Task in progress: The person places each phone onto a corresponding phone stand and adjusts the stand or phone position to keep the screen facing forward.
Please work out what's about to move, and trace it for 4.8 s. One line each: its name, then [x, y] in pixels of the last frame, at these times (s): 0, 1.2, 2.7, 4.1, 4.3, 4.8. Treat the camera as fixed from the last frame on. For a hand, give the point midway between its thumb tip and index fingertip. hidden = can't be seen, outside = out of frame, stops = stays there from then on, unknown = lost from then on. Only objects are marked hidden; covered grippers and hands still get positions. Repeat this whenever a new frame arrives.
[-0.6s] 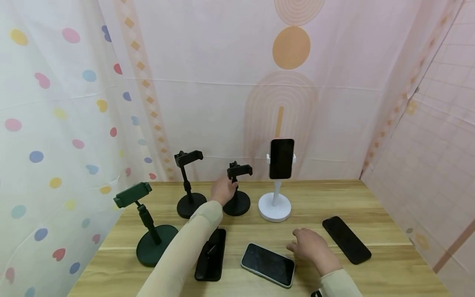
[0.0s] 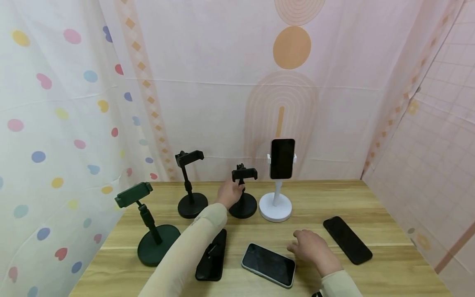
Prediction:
left hand: [234, 180] [230, 175] [231, 173] [233, 171] [236, 167] [235, 165]
right hand: [280, 240] [277, 242] [276, 245] [270, 253] [269, 259] [266, 264]

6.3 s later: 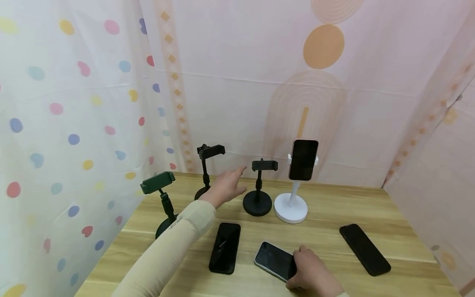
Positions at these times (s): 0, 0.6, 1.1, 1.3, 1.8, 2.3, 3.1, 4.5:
short black phone stand: [258, 187] [258, 187] [258, 187] [258, 187] [258, 187] [258, 187] [258, 187] [255, 199]
white-edged smartphone: [279, 263] [280, 262] [280, 256] [279, 251] [279, 239] [278, 223] [281, 206] [266, 172]
left hand: [235, 177] [231, 182] [232, 181] [232, 181] [235, 178] [236, 173] [239, 168] [245, 165]
right hand: [278, 271] [278, 268] [279, 265] [278, 262] [276, 251] [272, 235] [270, 218] [251, 184]

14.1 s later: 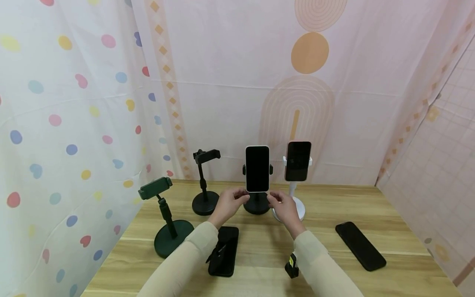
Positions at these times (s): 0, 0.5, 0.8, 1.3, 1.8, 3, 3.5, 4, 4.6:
left hand: [238, 194] [231, 198] [227, 202] [221, 210] [214, 215] [203, 205] [198, 196] [194, 185] [196, 179]
right hand: [258, 193] [261, 199] [264, 204] [274, 216] [281, 222] [301, 244] stops

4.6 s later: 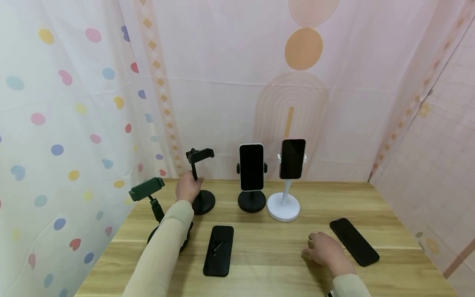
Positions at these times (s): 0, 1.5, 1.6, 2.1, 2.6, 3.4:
tall black phone stand: [197, 182] [219, 194] [223, 196] [246, 210] [263, 215] [269, 215]
left hand: [189, 179] [210, 187] [214, 189] [237, 202] [254, 206] [260, 207]

